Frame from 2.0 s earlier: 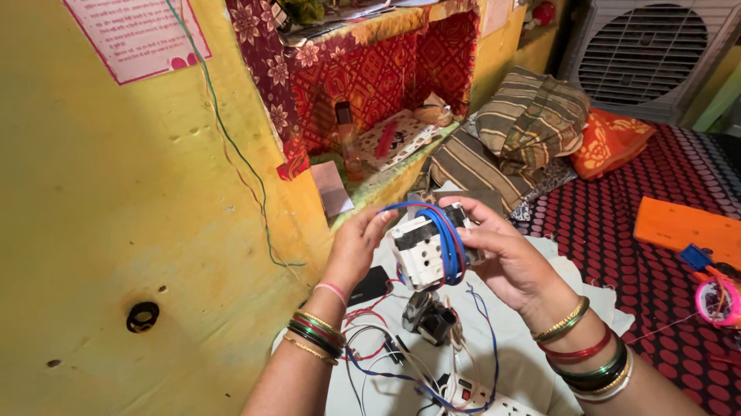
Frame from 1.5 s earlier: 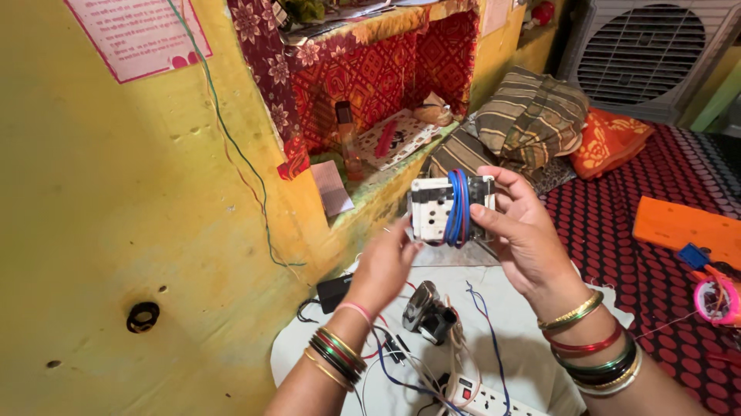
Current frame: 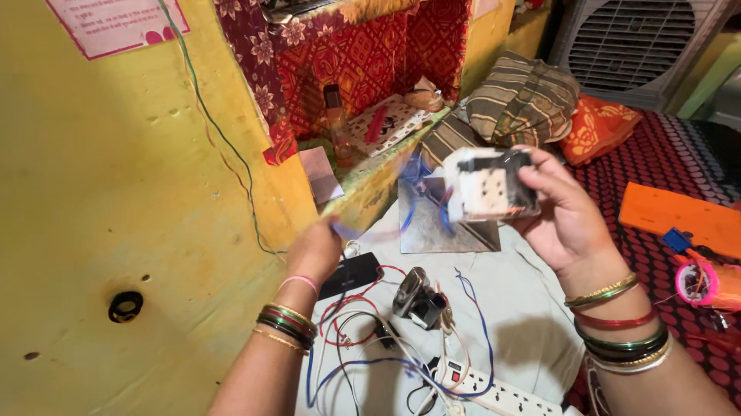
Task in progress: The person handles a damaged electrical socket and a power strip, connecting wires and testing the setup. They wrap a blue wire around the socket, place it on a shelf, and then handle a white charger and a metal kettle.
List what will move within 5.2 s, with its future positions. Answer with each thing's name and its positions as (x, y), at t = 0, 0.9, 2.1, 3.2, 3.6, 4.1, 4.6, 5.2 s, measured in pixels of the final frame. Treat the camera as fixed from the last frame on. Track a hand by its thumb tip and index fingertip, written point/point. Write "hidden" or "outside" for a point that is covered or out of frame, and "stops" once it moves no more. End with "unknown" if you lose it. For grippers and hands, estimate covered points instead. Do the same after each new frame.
white taped socket box with blue wire: (491, 185) (459, 192) (428, 255) (415, 237) (444, 181) (419, 240) (458, 172) (419, 251)
left hand: (340, 229)/(338, 217) (451, 253)/(452, 238) (409, 224)/(399, 219) (375, 208)/(389, 213) (423, 255)/(423, 242) (382, 202)/(390, 192) (414, 244)/(417, 234) (404, 213)/(403, 204)
right hand: (526, 177)/(519, 154) (463, 202)/(473, 155) (443, 254)/(431, 220) (442, 217)/(430, 191) (446, 195)/(460, 153) (445, 227)/(429, 193) (459, 188)/(478, 148) (439, 237)/(424, 204)

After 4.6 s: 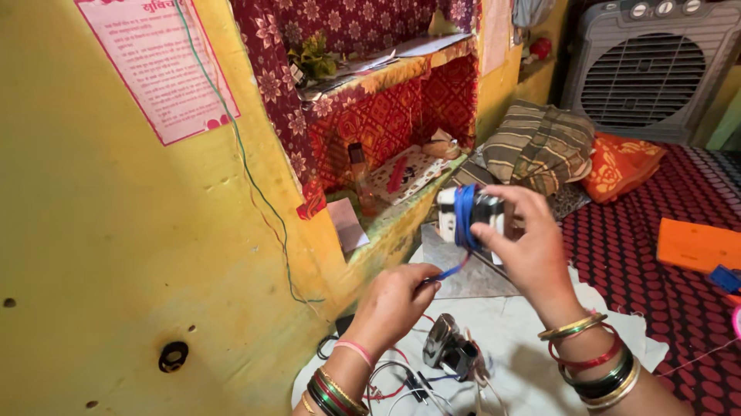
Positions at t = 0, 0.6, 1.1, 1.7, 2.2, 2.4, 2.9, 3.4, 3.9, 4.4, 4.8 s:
white taped socket box with blue wire: (475, 216) (443, 290) (486, 231) (500, 260) (548, 240) (475, 275) (562, 248) (531, 316) (507, 367) (555, 338) (539, 340)
left hand: (438, 283)/(440, 274) (427, 254)/(426, 247) (433, 237)/(433, 235) (435, 223)/(448, 227) (388, 274)/(379, 234) (438, 319)/(464, 265) (414, 255)/(407, 266) (497, 356)/(510, 313) (459, 325)/(486, 331) (372, 333)/(360, 326) (456, 374)/(432, 337)
right hand: (477, 231)/(491, 195) (461, 276)/(445, 246) (499, 234)/(509, 201) (521, 250)/(525, 219) (584, 215)/(571, 192) (489, 253)/(486, 227) (579, 244)/(593, 216) (552, 306)/(551, 277) (519, 357)/(505, 330) (571, 326)/(566, 317) (563, 328)/(556, 318)

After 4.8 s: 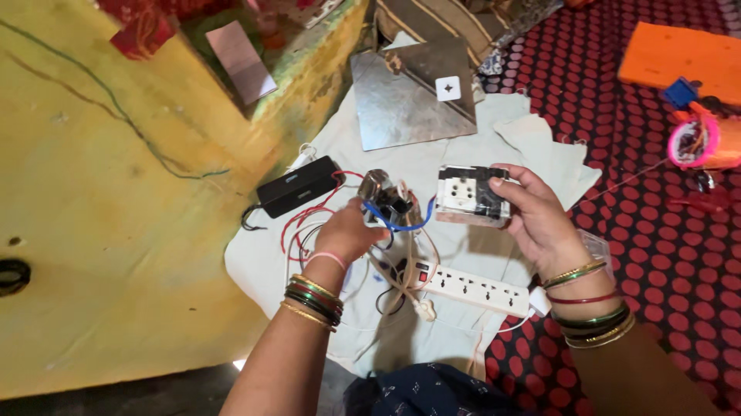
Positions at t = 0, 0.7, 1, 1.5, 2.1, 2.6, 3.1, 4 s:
white taped socket box with blue wire: (472, 195) (470, 189) (460, 191) (408, 212) (395, 145) (437, 157) (393, 183) (417, 203)
left hand: (385, 235)/(363, 199) (442, 212)/(441, 200) (426, 195)/(421, 184) (374, 160)/(377, 153) (380, 176)/(388, 176) (388, 232)/(400, 212) (385, 196)/(384, 177) (405, 158)/(408, 159)
right hand: (499, 182)/(494, 170) (464, 194)/(471, 154) (467, 194)/(473, 161) (435, 180)/(408, 171) (432, 128)/(417, 111) (437, 167)/(468, 127) (408, 178)/(427, 141) (449, 166)/(427, 155)

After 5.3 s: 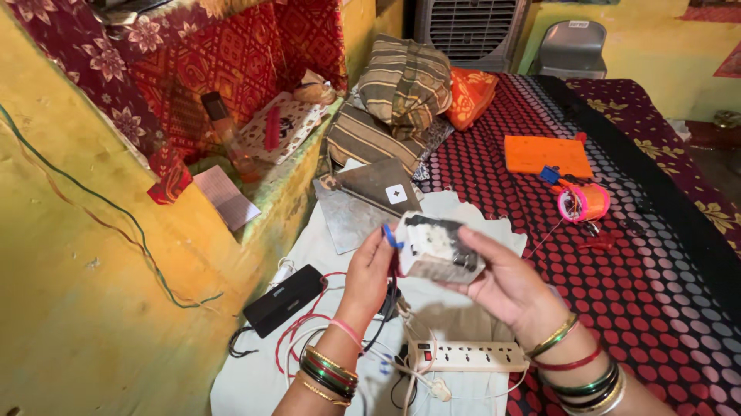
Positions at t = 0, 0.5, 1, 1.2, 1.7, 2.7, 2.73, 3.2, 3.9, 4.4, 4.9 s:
white taped socket box with blue wire: (440, 248) (432, 224) (404, 288) (395, 288) (422, 218) (478, 219) (479, 224) (531, 215) (499, 255) (504, 260) (535, 181)
left hand: (390, 234)/(404, 225) (416, 267)/(413, 269) (402, 258)/(387, 235) (368, 215)/(375, 220) (395, 267)/(389, 254) (437, 278)/(441, 260) (441, 271)/(444, 252) (474, 218)/(477, 212) (466, 202)/(463, 195) (458, 212)/(461, 213) (484, 270)/(480, 249)
right hand: (468, 233)/(445, 230) (458, 224)/(442, 211) (429, 285)/(407, 242) (423, 286)/(402, 239) (434, 237)/(432, 186) (489, 238)/(489, 189) (493, 245)/(488, 195) (586, 216)/(557, 176) (541, 251)/(501, 210) (545, 249)/(510, 213) (549, 198)/(563, 152)

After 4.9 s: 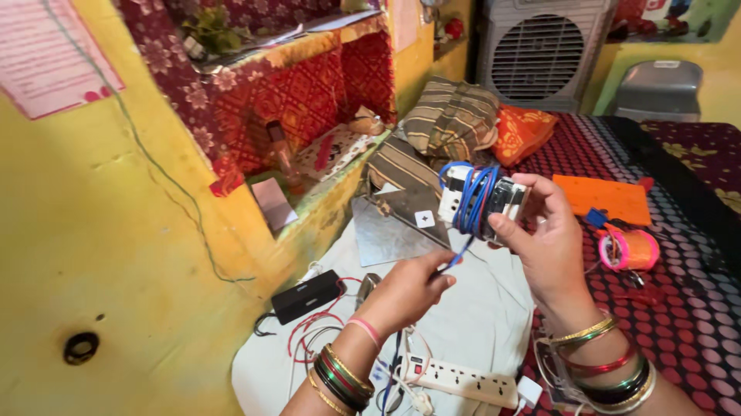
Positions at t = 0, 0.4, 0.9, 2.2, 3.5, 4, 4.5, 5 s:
white taped socket box with blue wire: (483, 203) (435, 296) (468, 223) (500, 233) (490, 253) (495, 251) (504, 249) (495, 250)
left hand: (448, 282)/(451, 265) (419, 271)/(406, 257) (436, 254)/(441, 252) (455, 284)/(455, 281) (438, 253)/(430, 240) (443, 245)/(420, 224) (444, 242)/(429, 222) (441, 241)/(427, 214)
right hand: (492, 218)/(511, 180) (455, 295)/(435, 254) (509, 231)/(505, 200) (527, 232)/(528, 204) (521, 270)/(521, 223) (528, 266)/(526, 220) (540, 263)/(539, 216) (528, 264)/(528, 220)

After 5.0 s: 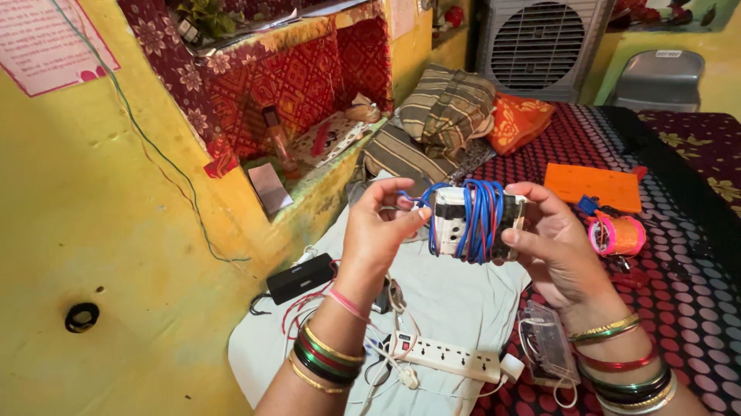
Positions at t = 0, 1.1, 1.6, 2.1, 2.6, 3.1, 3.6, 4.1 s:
white taped socket box with blue wire: (476, 222) (453, 232) (445, 234) (444, 237) (449, 236) (454, 227) (455, 225) (488, 189)
left hand: (425, 214)/(412, 188) (413, 223)/(398, 212) (398, 229)/(386, 211) (404, 226)/(388, 212) (383, 250)/(381, 225) (404, 240)/(405, 218) (412, 241)/(405, 212) (426, 291)/(434, 287)
right hand: (506, 234)/(508, 193) (480, 248)/(481, 205) (472, 248)/(473, 207) (470, 250)/(471, 210) (475, 244)/(474, 204) (486, 230)/(482, 191) (484, 228)/(482, 194) (503, 200)/(522, 169)

